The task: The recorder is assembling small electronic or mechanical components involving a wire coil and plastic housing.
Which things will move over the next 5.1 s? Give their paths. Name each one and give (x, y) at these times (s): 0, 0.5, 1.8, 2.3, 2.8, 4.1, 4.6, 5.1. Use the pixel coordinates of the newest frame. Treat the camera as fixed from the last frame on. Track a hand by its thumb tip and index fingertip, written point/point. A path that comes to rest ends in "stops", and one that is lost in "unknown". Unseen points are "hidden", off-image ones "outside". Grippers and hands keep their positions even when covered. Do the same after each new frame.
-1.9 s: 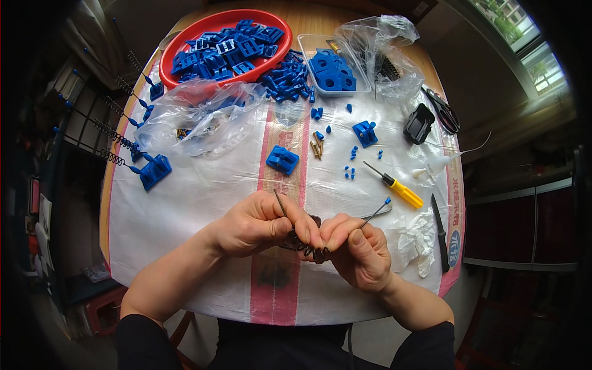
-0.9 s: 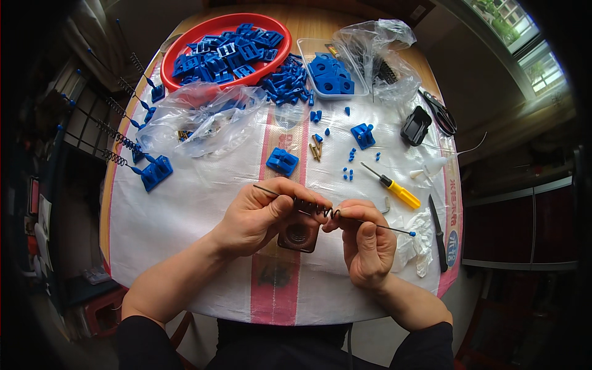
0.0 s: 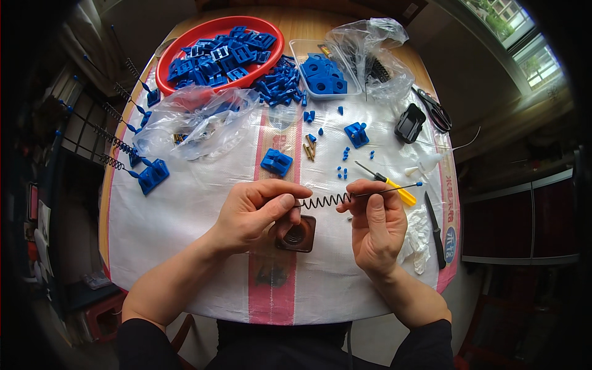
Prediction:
black coiled wire antenna with blue tip: (324, 201) (323, 189) (284, 168) (328, 230) (336, 220) (346, 234) (341, 235) (336, 235)
left hand: (288, 197)/(307, 192) (303, 224)/(318, 190) (288, 194)/(294, 158) (311, 256)/(336, 232) (329, 234)/(332, 235) (306, 249)/(333, 238) (308, 253)/(325, 244) (306, 254)/(318, 246)
right hand: (378, 198)/(366, 185) (361, 211)/(357, 167) (337, 218)/(335, 178) (364, 200)/(335, 191) (377, 208)/(343, 210) (369, 213)/(342, 254) (362, 217)/(337, 254) (357, 218)/(336, 255)

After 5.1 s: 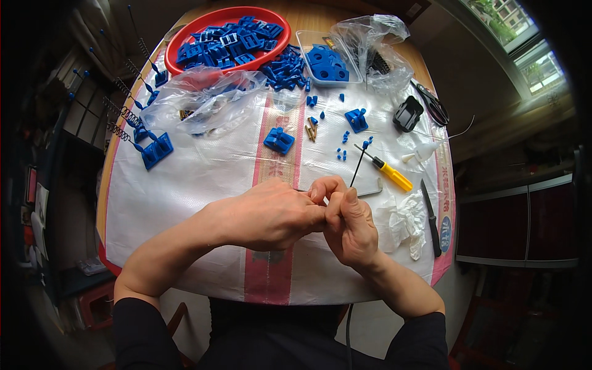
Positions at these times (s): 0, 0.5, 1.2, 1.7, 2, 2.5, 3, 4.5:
black coiled wire antenna with blue tip: (335, 209) (333, 209) (335, 208) (338, 185) (316, 156) (317, 157) (315, 169) (324, 179)
left hand: (304, 229)/(317, 221) (304, 230)/(314, 224) (321, 221)/(326, 213) (330, 195)/(339, 197) (320, 162)/(330, 164) (317, 160)/(328, 142) (308, 148)/(326, 139) (319, 158)/(324, 170)
right hand: (356, 192)/(334, 229) (352, 192)/(329, 226) (380, 194)/(335, 215) (388, 181)/(346, 154) (369, 177)/(359, 146) (342, 185)/(321, 182) (326, 200)/(307, 211) (331, 201)/(316, 193)

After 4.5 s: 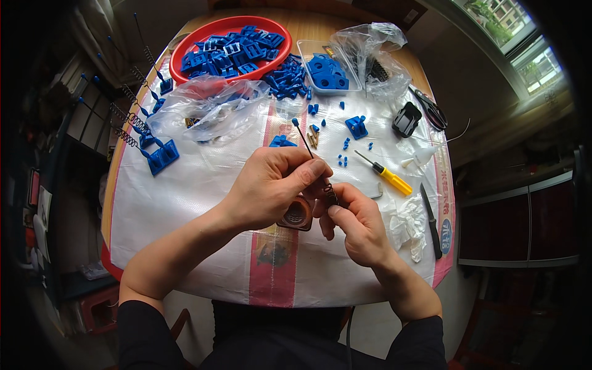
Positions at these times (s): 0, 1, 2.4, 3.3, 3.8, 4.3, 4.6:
black coiled wire antenna with blue tip: (326, 184) (330, 202) (331, 211) (309, 177) (319, 177) (310, 165) (311, 165)
left hand: (321, 163)/(326, 175) (316, 174)/(327, 189) (319, 179)/(327, 199) (294, 133)/(311, 142) (312, 163)/(325, 158) (302, 151)/(316, 140) (298, 148)/(316, 137)
right hand: (332, 205)/(318, 198) (322, 212)/(327, 209) (320, 218)/(335, 221) (318, 207)/(315, 204) (321, 203)/(313, 204) (323, 201)/(309, 213) (323, 203)/(313, 214)

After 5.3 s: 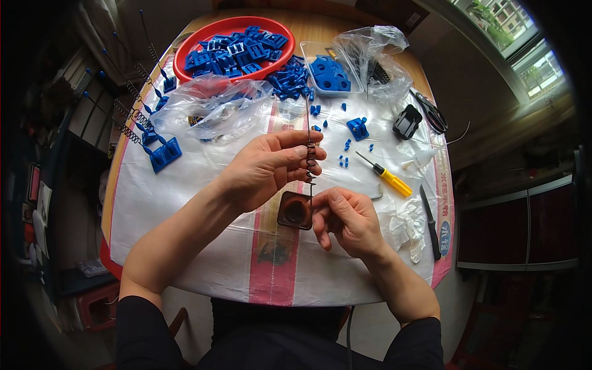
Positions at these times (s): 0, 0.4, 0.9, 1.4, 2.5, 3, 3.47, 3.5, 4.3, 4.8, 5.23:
black coiled wire antenna with blue tip: (311, 164) (319, 178) (321, 183) (319, 196) (319, 204) (311, 215) (310, 218) (310, 219) (308, 184) (311, 183) (317, 192)
left hand: (305, 148)/(320, 138) (318, 167)/(331, 152) (312, 151)/(328, 158) (312, 153)/(323, 177) (315, 165)/(321, 198) (326, 184)/(313, 214) (327, 190)/(311, 217) (327, 189)/(311, 216) (302, 139)/(317, 148) (303, 138)/(319, 144) (309, 148)/(322, 156)
right hand: (336, 191)/(311, 206) (341, 183)/(307, 192) (331, 196)/(303, 200) (330, 199)/(301, 205) (323, 207)/(303, 230) (312, 223)/(304, 249) (308, 227)/(302, 251) (308, 226)/(302, 251) (325, 205)/(289, 201) (322, 209)/(296, 208) (335, 196)/(294, 204)

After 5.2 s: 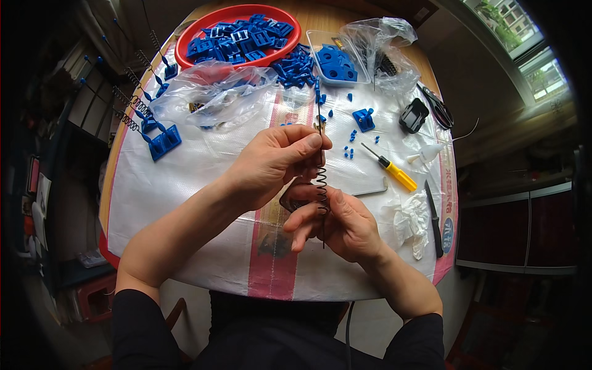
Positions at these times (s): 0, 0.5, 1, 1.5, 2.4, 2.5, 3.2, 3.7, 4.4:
black coiled wire antenna with blue tip: (322, 183) (327, 194) (334, 195) (328, 192) (320, 173) (321, 172) (310, 153) (315, 153) (310, 145)
left hand: (315, 137)/(328, 146) (328, 167)/(334, 160) (333, 183)/(330, 168) (330, 172)/(337, 161) (319, 144)/(330, 138) (317, 144)/(329, 137) (294, 123)/(314, 114) (306, 133)/(323, 128) (306, 131)/(323, 123)
right hand: (341, 188)/(297, 195) (338, 191)/(316, 205) (345, 190)/(332, 211) (338, 187)/(321, 206) (323, 204)/(292, 208) (323, 203)/(292, 207) (319, 204)/(300, 207) (320, 204)/(308, 210) (333, 201)/(318, 210)

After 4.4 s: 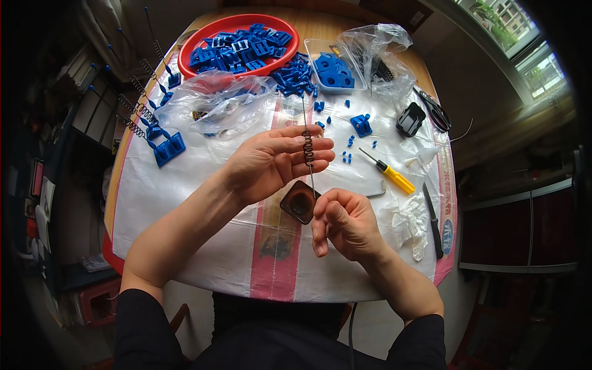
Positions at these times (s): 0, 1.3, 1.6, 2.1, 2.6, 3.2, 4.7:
black coiled wire antenna with blue tip: (308, 150) (316, 173) (317, 177) (315, 190) (313, 192) (318, 184) (317, 181)
left hand: (304, 137)/(321, 129) (309, 137)/(319, 146) (312, 140)/(319, 158) (318, 151)/(320, 172) (319, 156)/(319, 174) (320, 149)/(322, 167) (317, 146)/(323, 158)
right hand: (331, 203)/(317, 212) (317, 203)/(305, 202) (312, 206)/(304, 201) (310, 217)/(310, 203) (315, 214)/(315, 203) (308, 213)/(307, 201) (311, 209)/(305, 198)

